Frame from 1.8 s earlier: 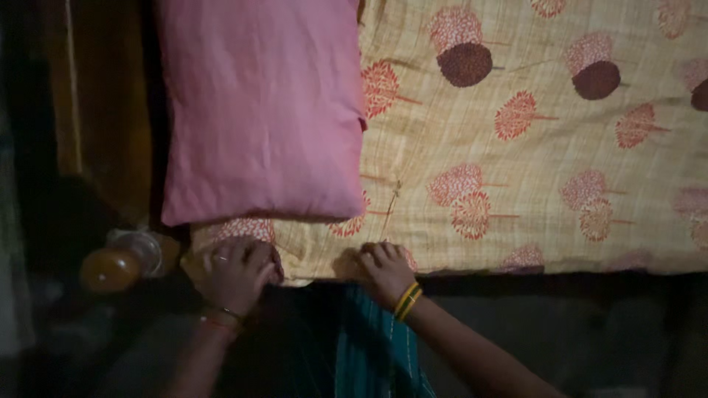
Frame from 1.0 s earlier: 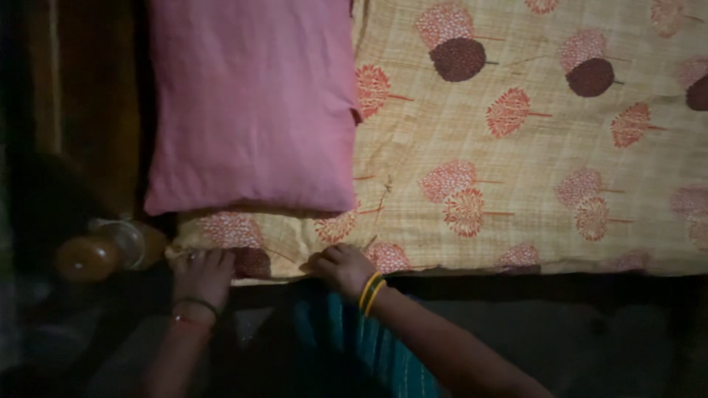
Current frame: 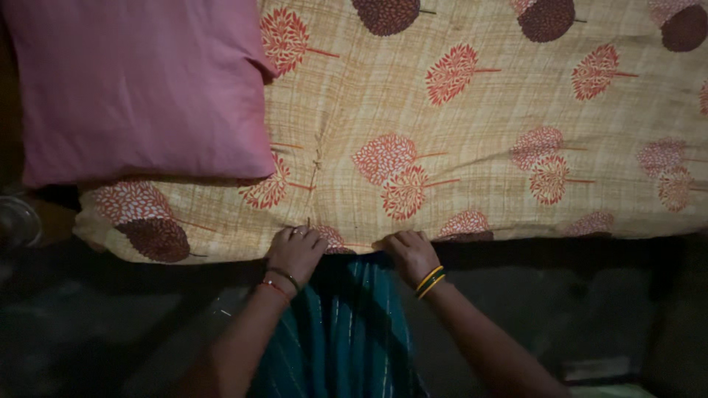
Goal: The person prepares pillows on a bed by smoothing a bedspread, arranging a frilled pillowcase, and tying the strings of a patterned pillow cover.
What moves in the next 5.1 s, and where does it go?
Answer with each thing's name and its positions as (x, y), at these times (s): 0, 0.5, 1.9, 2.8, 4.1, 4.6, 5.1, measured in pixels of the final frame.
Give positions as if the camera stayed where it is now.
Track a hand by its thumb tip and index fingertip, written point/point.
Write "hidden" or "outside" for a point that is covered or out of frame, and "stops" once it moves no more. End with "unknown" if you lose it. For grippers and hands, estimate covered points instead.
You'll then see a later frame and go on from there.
beige leaf-patterned bedsheet: (465, 122) (484, 121) (493, 113) (514, 130) (525, 120) (527, 115) (538, 120)
left hand: (319, 251)/(320, 246) (376, 231)/(380, 196) (412, 233)/(417, 162) (414, 237)/(414, 163) (410, 234)/(407, 167) (471, 225)/(476, 195) (546, 218)/(535, 158)
right hand: (387, 251)/(381, 243) (440, 217)/(457, 188) (455, 230)/(488, 176) (499, 234)/(513, 227) (543, 179)/(563, 149) (547, 178)/(563, 150) (542, 180)/(558, 156)

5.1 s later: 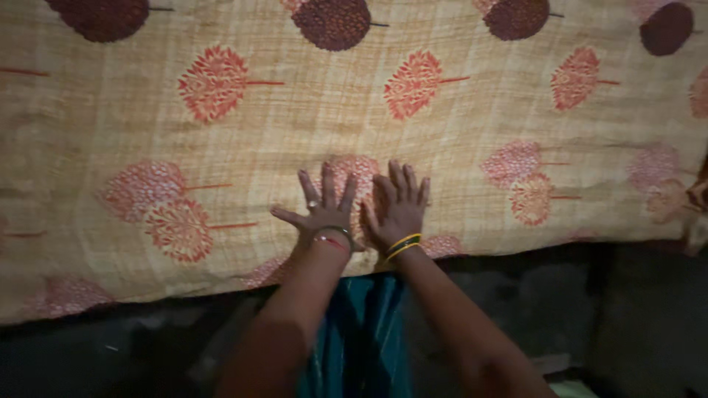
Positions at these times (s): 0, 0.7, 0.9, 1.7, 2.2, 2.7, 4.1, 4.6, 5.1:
beige leaf-patterned bedsheet: (348, 133) (375, 142) (374, 144) (410, 132) (410, 119) (415, 113) (441, 138) (457, 128) (463, 115)
left hand: (365, 249)/(354, 177) (367, 252)/(351, 175) (370, 249)/(353, 172) (370, 250)/(349, 175) (373, 247)/(347, 177) (465, 193)/(446, 124) (471, 217)/(446, 158) (460, 237)/(446, 159) (460, 238)/(441, 161)
right hand: (365, 202)/(379, 174) (410, 248)/(408, 237) (414, 258)/(408, 250) (465, 177)/(483, 140) (468, 177)/(485, 142) (469, 174)/(486, 139) (501, 251)/(498, 241) (542, 167)/(562, 133) (541, 163)/(558, 129)

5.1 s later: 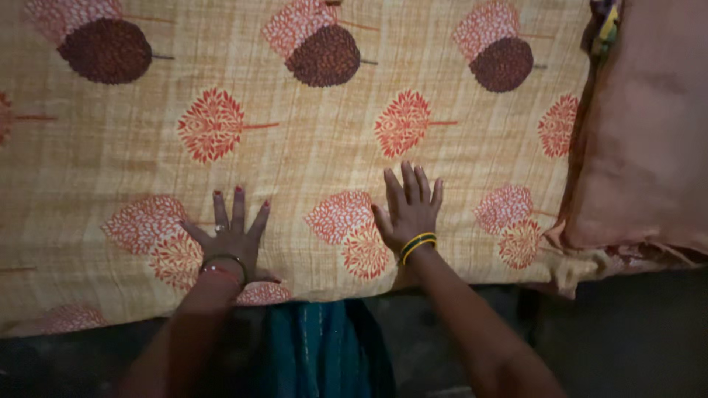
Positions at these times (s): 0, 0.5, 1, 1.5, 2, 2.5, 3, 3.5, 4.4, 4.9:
beige leaf-patterned bedsheet: (282, 155) (280, 148) (296, 170) (314, 187) (326, 186) (346, 187) (343, 183) (345, 184) (342, 181) (354, 162)
left hand: (279, 285)/(267, 202) (278, 281)/(267, 201) (288, 283)/(272, 197) (393, 289)/(395, 274) (394, 300)/(401, 292) (426, 298)/(433, 282) (425, 291)/(427, 285) (425, 286)/(430, 277) (449, 278)/(427, 278) (452, 273)/(428, 283)
right hand: (374, 206)/(389, 172) (373, 205)/(388, 170) (375, 214)/(394, 177) (434, 277)/(438, 261) (449, 289)/(445, 282) (507, 280)/(505, 268) (514, 280)/(514, 274) (549, 281)/(552, 275) (506, 255)/(517, 243) (502, 244)/(505, 236)

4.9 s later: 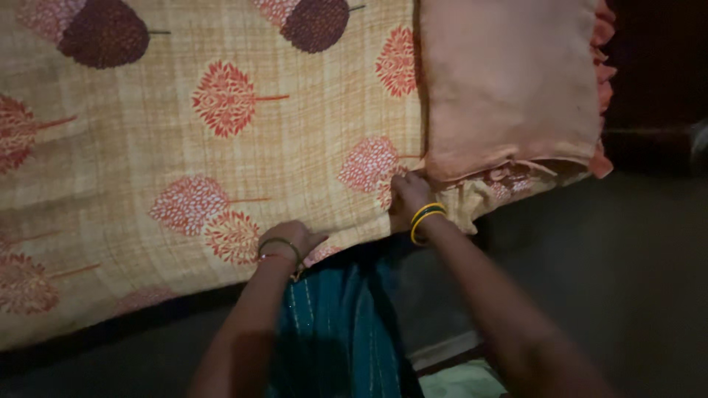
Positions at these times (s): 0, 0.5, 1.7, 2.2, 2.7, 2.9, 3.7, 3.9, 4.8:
beige leaf-patterned bedsheet: (205, 144) (243, 136) (307, 135) (314, 136) (306, 139) (287, 146) (284, 156) (286, 151) (248, 165)
left hand: (326, 236)/(309, 251) (329, 232)/(309, 254) (467, 233)/(468, 228) (467, 224)/(482, 211) (462, 247)/(467, 227) (417, 238)/(397, 233) (371, 215)/(377, 200) (377, 207)/(390, 187) (364, 230)/(376, 215)
right hand: (395, 197)/(396, 188) (390, 214)/(397, 198) (533, 199)/(528, 193) (546, 194)/(565, 184) (549, 187)/(561, 187) (508, 210)/(508, 208) (508, 188)/(486, 179) (501, 185)/(479, 174) (465, 195)/(444, 187)

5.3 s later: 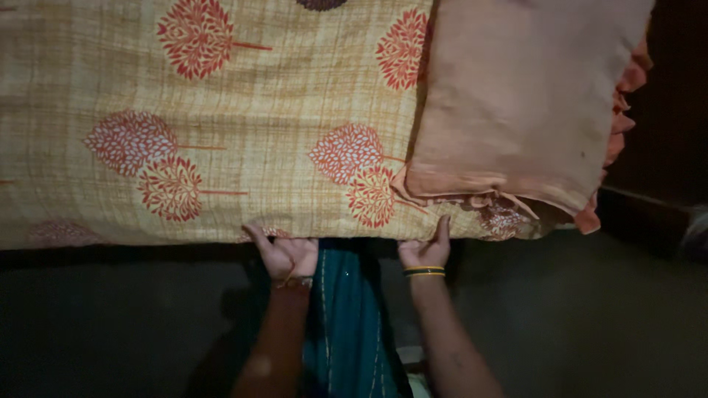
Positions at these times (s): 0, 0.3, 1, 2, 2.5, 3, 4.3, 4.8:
beige leaf-patterned bedsheet: (212, 122) (211, 122) (260, 107) (251, 104) (223, 108) (196, 111) (175, 123) (175, 123)
left hand: (247, 229)/(280, 200) (236, 214)/(265, 178) (249, 224)/(269, 211) (248, 211)/(266, 193) (245, 214)/(266, 197) (165, 248)/(189, 233) (77, 230)/(125, 176) (96, 251)/(141, 221)
right hand: (448, 215)/(431, 201) (472, 218)/(448, 195) (542, 230)/(523, 205) (515, 238)/(518, 237) (316, 235)/(305, 191) (317, 239)/(302, 189) (280, 251)/(281, 212) (285, 251)/(282, 211)

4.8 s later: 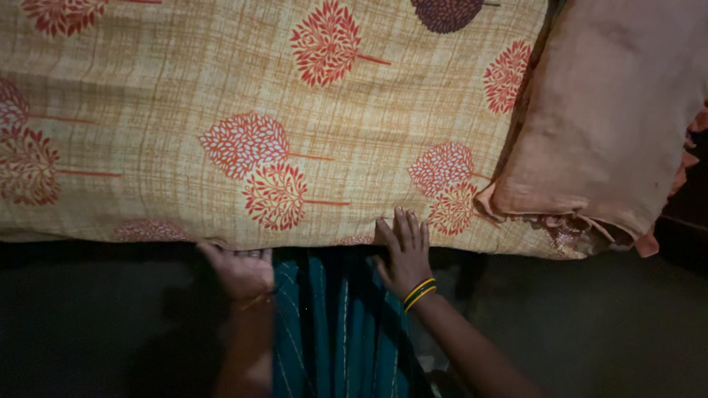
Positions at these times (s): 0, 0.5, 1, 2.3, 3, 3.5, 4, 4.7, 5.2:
beige leaf-patterned bedsheet: (268, 124) (268, 130) (263, 127) (254, 127) (233, 119) (238, 107) (227, 105) (185, 125) (184, 130)
left hand: (196, 248)/(225, 219) (152, 243)/(183, 185) (167, 249)/(172, 236) (233, 241)/(227, 244) (276, 238)/(247, 177) (278, 240)/(246, 177) (266, 245)/(248, 177) (89, 249)/(74, 247) (23, 238)/(74, 228)
right hand: (375, 258)/(382, 218) (375, 259)/(381, 220) (396, 267)/(410, 240) (386, 252)/(387, 247) (314, 219)/(335, 174) (314, 221)/(333, 175) (314, 220)/(332, 173) (275, 239)/(293, 229) (274, 232)/(268, 235)

